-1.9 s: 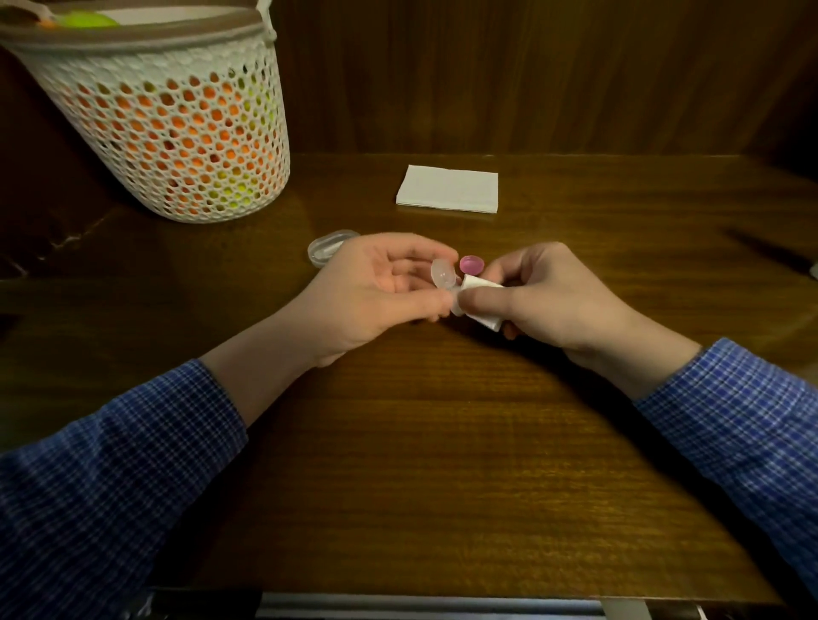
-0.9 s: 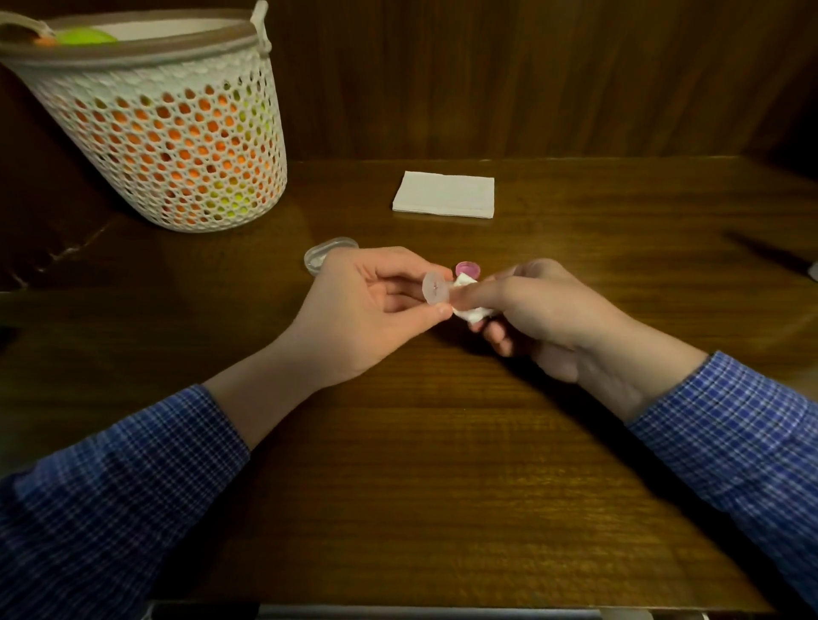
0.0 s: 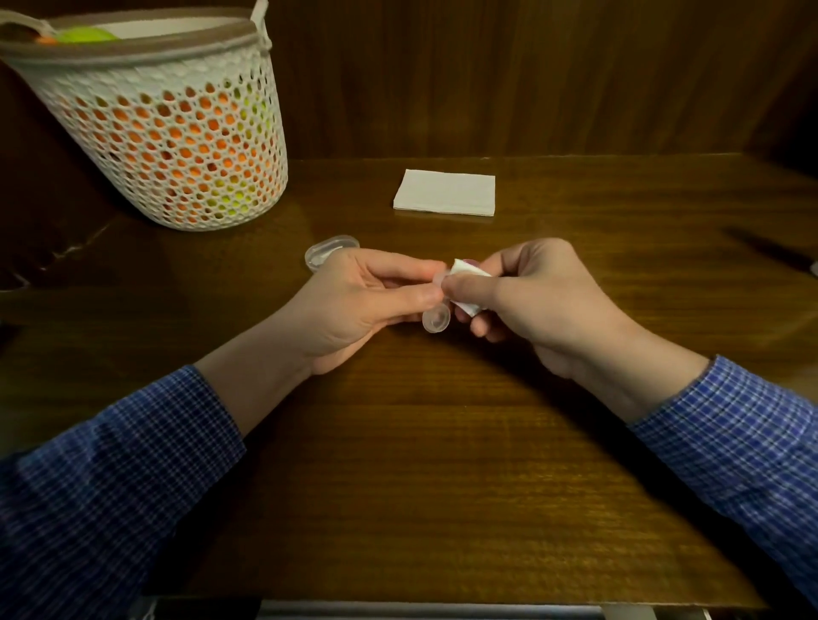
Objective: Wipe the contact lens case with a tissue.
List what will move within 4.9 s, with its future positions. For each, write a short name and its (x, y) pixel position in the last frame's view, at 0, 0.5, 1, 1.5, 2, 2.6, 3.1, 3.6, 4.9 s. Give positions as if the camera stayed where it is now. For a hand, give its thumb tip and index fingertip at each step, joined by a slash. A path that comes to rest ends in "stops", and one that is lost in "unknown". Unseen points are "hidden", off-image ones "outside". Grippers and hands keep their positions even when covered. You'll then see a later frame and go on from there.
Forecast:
clear contact lens case: (438, 304) (441, 296) (427, 284) (427, 286) (434, 297) (438, 316) (439, 306) (443, 305) (441, 277)
small folded white tissue: (468, 283) (470, 275) (485, 268) (487, 282) (474, 279) (478, 287) (477, 282) (467, 308) (472, 286)
left hand: (428, 297)/(448, 270) (431, 279)/(462, 264) (422, 267)/(444, 257) (430, 266)/(456, 273) (435, 279)/(462, 277) (434, 301)/(456, 294) (436, 297)/(457, 295) (433, 304)/(447, 272) (429, 302)/(446, 294)
right hand: (437, 281)/(450, 300) (447, 275)/(452, 292) (471, 259)/(455, 270) (469, 267)/(473, 288) (451, 285)/(457, 272) (440, 302)/(461, 294) (442, 290)/(462, 284) (437, 298)/(446, 292) (438, 290)/(445, 284)

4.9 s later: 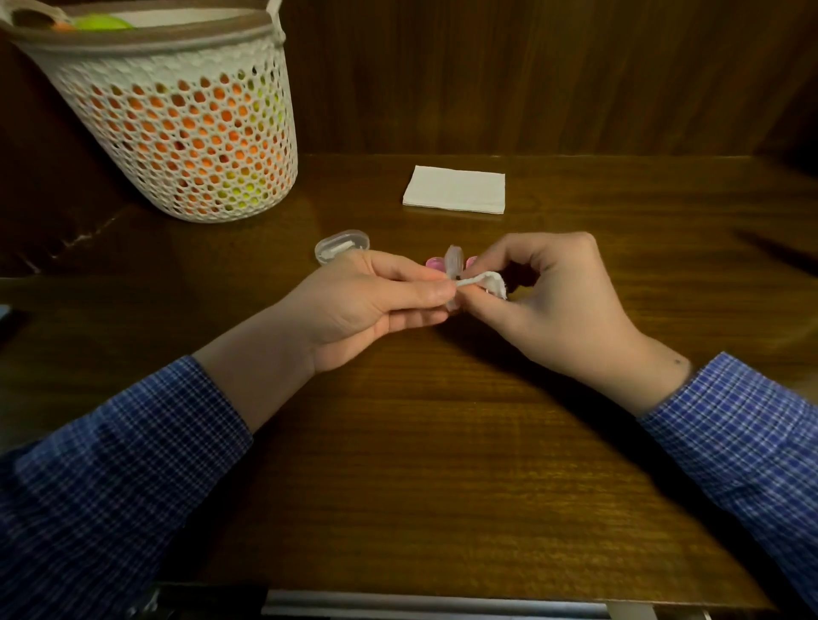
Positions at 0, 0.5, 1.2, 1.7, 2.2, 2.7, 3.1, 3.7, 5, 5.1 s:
clear contact lens case: (454, 272) (465, 270) (460, 271) (452, 288) (449, 318) (450, 303) (449, 313) (464, 262) (452, 265) (457, 268)
small folded white tissue: (484, 283) (486, 304) (488, 305) (497, 267) (491, 292) (488, 287) (490, 288) (485, 296) (483, 281) (481, 284)
left hand: (441, 297)/(458, 289) (452, 296)/(457, 268) (457, 284)/(462, 237) (446, 268)/(477, 270) (454, 299)/(465, 327) (453, 281)/(474, 272) (446, 293)/(472, 294) (454, 283)/(474, 256) (451, 267)/(473, 285) (457, 277)/(474, 293)
right hand: (450, 285)/(457, 280) (450, 299)/(448, 280) (455, 302)/(461, 301) (472, 267)/(478, 263) (458, 299)/(469, 295) (458, 288)/(462, 295) (461, 287)/(470, 290) (465, 275)/(467, 291) (457, 286)/(462, 277) (456, 290)/(464, 276)

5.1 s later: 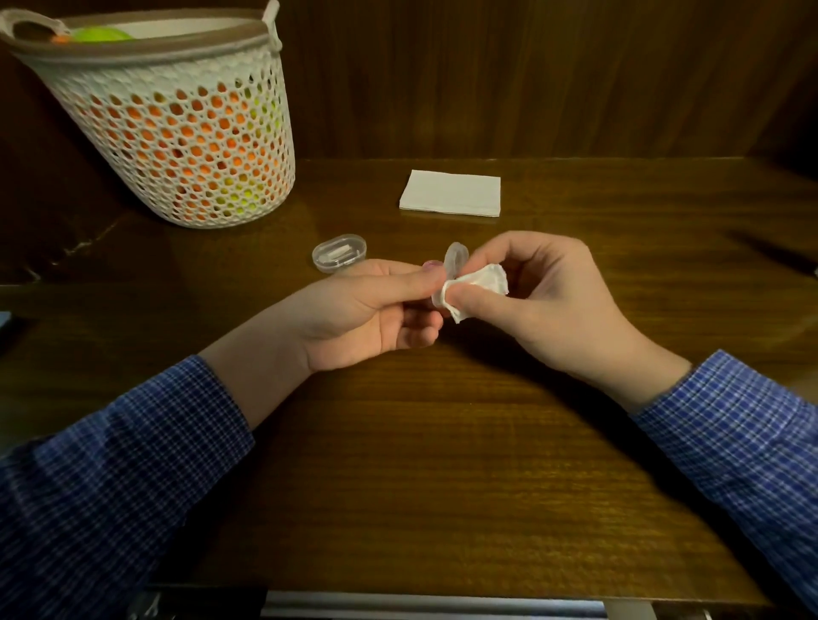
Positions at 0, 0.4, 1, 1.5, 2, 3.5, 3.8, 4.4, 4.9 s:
clear contact lens case: (451, 271) (461, 277) (454, 273) (457, 286) (459, 295) (450, 293) (451, 280) (455, 286) (458, 281)
small folded white tissue: (476, 286) (479, 297) (503, 258) (497, 266) (497, 270) (493, 290) (493, 282) (502, 267) (476, 271)
left hand: (451, 280)/(469, 296) (449, 299)/(469, 307) (453, 273)/(467, 288) (464, 281)/(471, 297) (464, 294)/(483, 306) (456, 319)/(463, 278) (453, 306)/(450, 267) (450, 265)/(468, 271) (452, 287)/(458, 243)
right hand: (450, 293)/(458, 279) (449, 300)/(467, 292) (487, 258)/(487, 252) (471, 271)/(479, 260) (466, 271)/(476, 271) (461, 295)/(463, 296) (465, 280)/(466, 287) (474, 261)/(464, 275) (465, 263)/(437, 271)

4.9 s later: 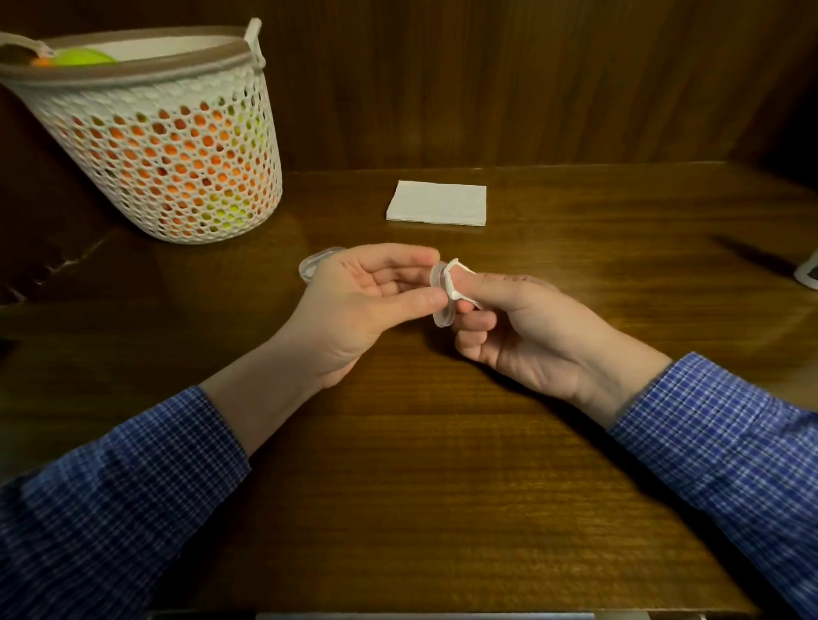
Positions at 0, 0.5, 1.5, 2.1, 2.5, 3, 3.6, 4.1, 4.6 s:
clear contact lens case: (441, 294) (446, 298) (432, 293) (429, 271) (436, 282) (433, 291) (437, 319) (438, 318) (435, 305)
small folded white tissue: (459, 284) (464, 291) (465, 307) (468, 295) (463, 294) (471, 308) (466, 319) (480, 293) (472, 292)
left hand: (435, 300)/(440, 256) (440, 299)/(445, 254) (423, 296)/(438, 259) (421, 277)/(420, 239) (433, 288)/(432, 249) (423, 296)/(440, 264) (431, 318)/(453, 289) (427, 320)/(450, 285) (422, 295)/(448, 279)
right hand: (447, 276)/(421, 284) (450, 280)/(421, 280) (440, 300)/(439, 311) (447, 294)/(452, 296) (440, 289)/(450, 303) (450, 317)/(463, 317) (437, 327)/(458, 325) (460, 296)/(468, 293) (452, 299)/(454, 278)

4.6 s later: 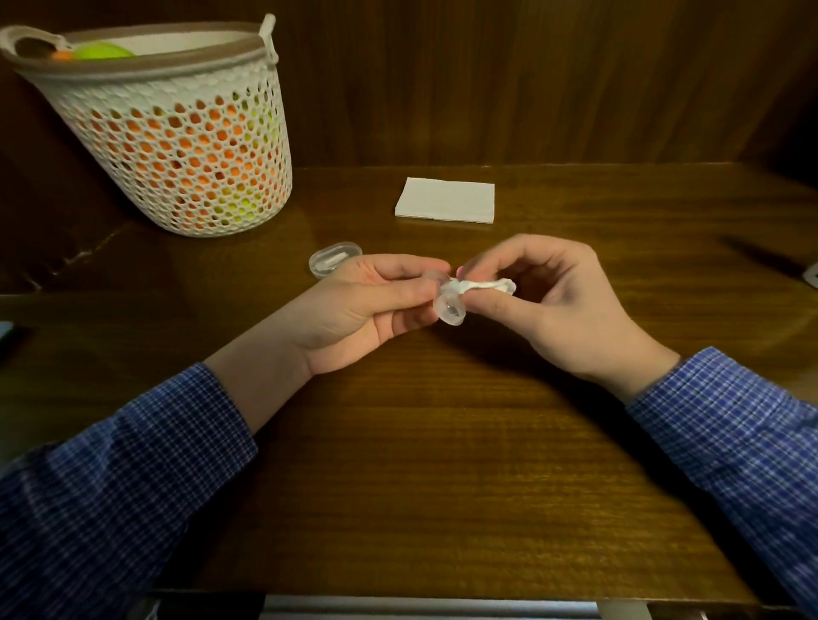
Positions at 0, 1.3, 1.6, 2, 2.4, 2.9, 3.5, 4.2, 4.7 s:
clear contact lens case: (445, 299) (438, 295) (437, 283) (435, 273) (449, 338) (470, 357) (474, 364) (465, 361) (465, 363)
small folded white tissue: (482, 286) (474, 302) (469, 294) (498, 280) (492, 308) (481, 325) (485, 332) (481, 338) (493, 342)
left hand: (432, 289)/(458, 274) (422, 282)/(449, 263) (429, 272)/(434, 244) (426, 291)/(423, 238) (468, 354)/(456, 277) (461, 360)/(460, 305) (464, 368)/(466, 350) (462, 368)/(462, 287) (464, 370)/(471, 262)
right hand: (463, 293)/(465, 273) (457, 302)/(447, 292) (460, 304)/(442, 299) (487, 291)/(474, 286) (485, 307)/(482, 309) (465, 326)/(460, 323) (471, 337)/(457, 337) (474, 337)/(458, 350) (480, 341)/(474, 352)

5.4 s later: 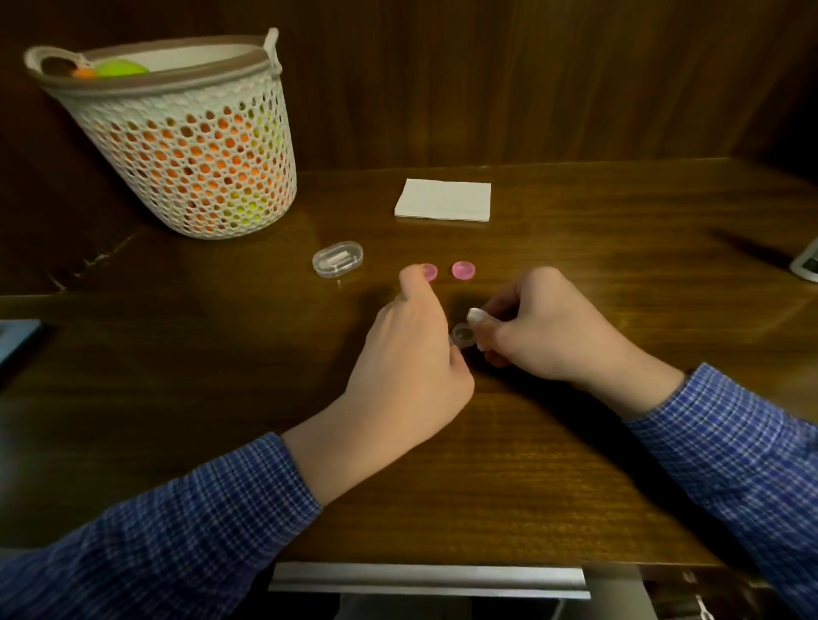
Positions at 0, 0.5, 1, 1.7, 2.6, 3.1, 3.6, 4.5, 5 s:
small folded white tissue: (477, 317) (510, 280) (518, 266) (485, 281) (500, 282) (508, 267) (505, 277) (507, 274) (506, 268)
pink lens case cap: (429, 271) (429, 271) (425, 273) (454, 286) (468, 283) (474, 269) (472, 290) (474, 284) (473, 267)
left hand: (456, 342)/(434, 258) (459, 357)/(452, 287) (439, 276)/(430, 249) (470, 308)/(475, 268) (468, 299)/(486, 291) (466, 292)/(480, 260) (460, 281)/(483, 304) (460, 275)/(487, 293) (465, 282)/(480, 260)
right hand: (462, 314)/(474, 337) (512, 278)/(508, 289) (518, 261)/(504, 264) (467, 283)/(466, 285) (477, 278)/(473, 273) (476, 257)/(479, 271) (480, 271)/(474, 270) (480, 266)/(475, 264) (478, 256)/(476, 278)

